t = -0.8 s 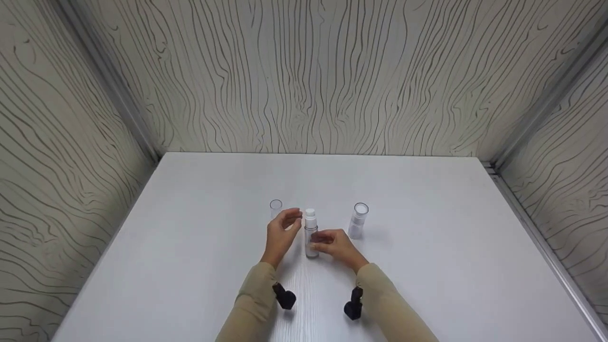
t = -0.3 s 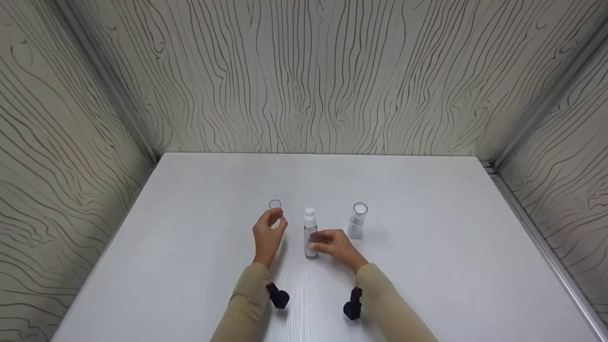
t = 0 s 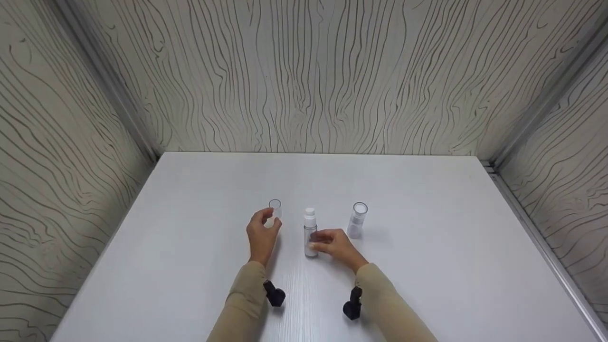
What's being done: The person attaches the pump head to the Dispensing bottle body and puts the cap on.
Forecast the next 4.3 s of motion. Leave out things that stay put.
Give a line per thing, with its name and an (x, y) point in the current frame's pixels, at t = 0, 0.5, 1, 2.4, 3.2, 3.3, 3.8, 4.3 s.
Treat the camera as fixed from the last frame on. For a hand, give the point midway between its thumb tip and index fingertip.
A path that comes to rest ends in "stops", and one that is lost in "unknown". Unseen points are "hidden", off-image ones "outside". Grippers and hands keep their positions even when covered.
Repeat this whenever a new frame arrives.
clear plastic cap: (275, 209) (275, 209) (275, 209) (277, 211) (283, 205) (284, 205) (292, 205) (296, 208)
left hand: (283, 223) (280, 221) (280, 215) (285, 214) (290, 210) (290, 210) (294, 209) (299, 212)

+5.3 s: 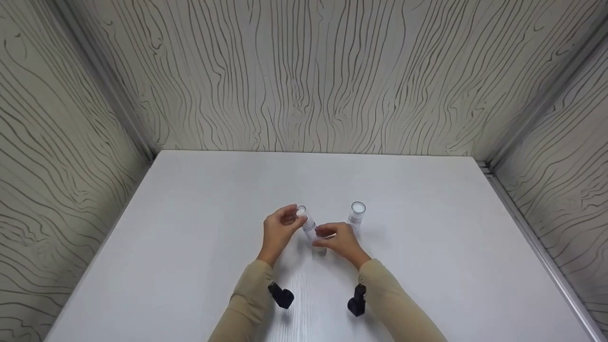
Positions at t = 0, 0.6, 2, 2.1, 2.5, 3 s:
left hand: (309, 220) (310, 221) (290, 237) (290, 239) (292, 243) (295, 244)

